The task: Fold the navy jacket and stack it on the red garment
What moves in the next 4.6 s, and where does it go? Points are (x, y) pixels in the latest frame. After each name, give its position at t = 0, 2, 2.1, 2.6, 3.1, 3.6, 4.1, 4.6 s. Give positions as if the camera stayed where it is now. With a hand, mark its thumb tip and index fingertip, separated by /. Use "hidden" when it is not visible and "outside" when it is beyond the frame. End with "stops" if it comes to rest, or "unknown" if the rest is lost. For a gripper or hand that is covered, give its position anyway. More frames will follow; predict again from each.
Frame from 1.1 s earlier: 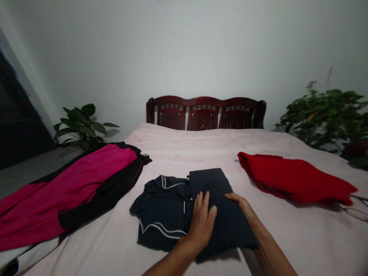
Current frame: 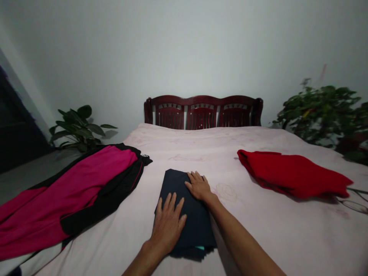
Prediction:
navy jacket with white piping: (185, 213) (301, 168) stops
left hand: (183, 216)/(184, 200) (168, 203)/(172, 199) (167, 205)/(172, 198) (156, 205)/(154, 194) stops
right hand: (185, 183)/(188, 174) (285, 185)/(288, 179) (267, 189)/(271, 185) (227, 200)/(221, 196) stops

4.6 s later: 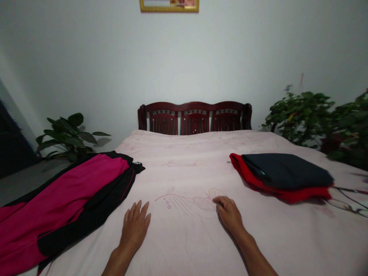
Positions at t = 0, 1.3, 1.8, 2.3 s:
pink and black jacket: (70, 200) hidden (112, 193) (171, 219)
right hand: (220, 205)/(214, 201) (219, 204)/(214, 201) (220, 203)/(214, 200) (211, 191)/(210, 184)

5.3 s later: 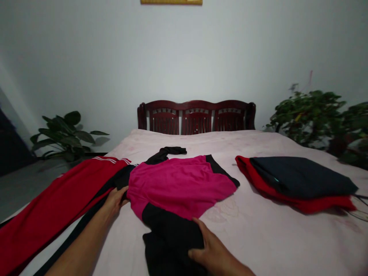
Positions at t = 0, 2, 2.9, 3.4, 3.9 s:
pink and black jacket: (178, 190) (177, 210) (161, 172) (169, 177) (167, 185)
left hand: (132, 188)/(128, 184) (121, 215)/(134, 201) (106, 148)/(103, 145) (135, 200)/(136, 203) (137, 229)/(146, 227)
right hand: (194, 261)/(186, 225) (213, 189)/(211, 189) (198, 150)/(198, 147) (207, 180)/(203, 175) (168, 177)/(169, 174)

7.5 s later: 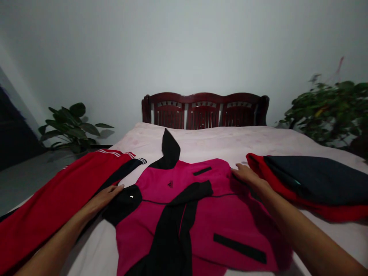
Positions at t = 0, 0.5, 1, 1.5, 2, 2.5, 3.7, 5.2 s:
pink and black jacket: (193, 215) (195, 213) (196, 218) (204, 211) (206, 245) (201, 239) (204, 228) (207, 227)
left hand: (126, 187)/(123, 193) (120, 188)/(122, 179) outside/(150, 253) (120, 252)/(128, 243) outside/(155, 262) (145, 243)/(153, 234) (124, 218)/(126, 216) (143, 223)/(151, 217)
right hand: (228, 168)/(231, 167) (252, 175)/(254, 174) unknown

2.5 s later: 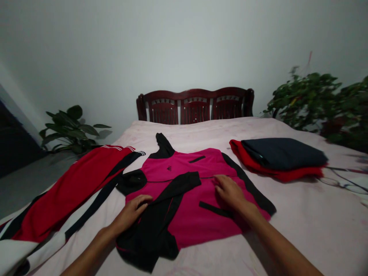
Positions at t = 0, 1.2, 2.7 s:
pink and black jacket: (190, 199) (193, 194) (193, 190)
left hand: (149, 204)/(154, 199) (132, 192)/(134, 192) (147, 189)/(152, 187)
right hand: (217, 185)/(213, 176) (241, 179)/(239, 173) (255, 227)/(240, 213)

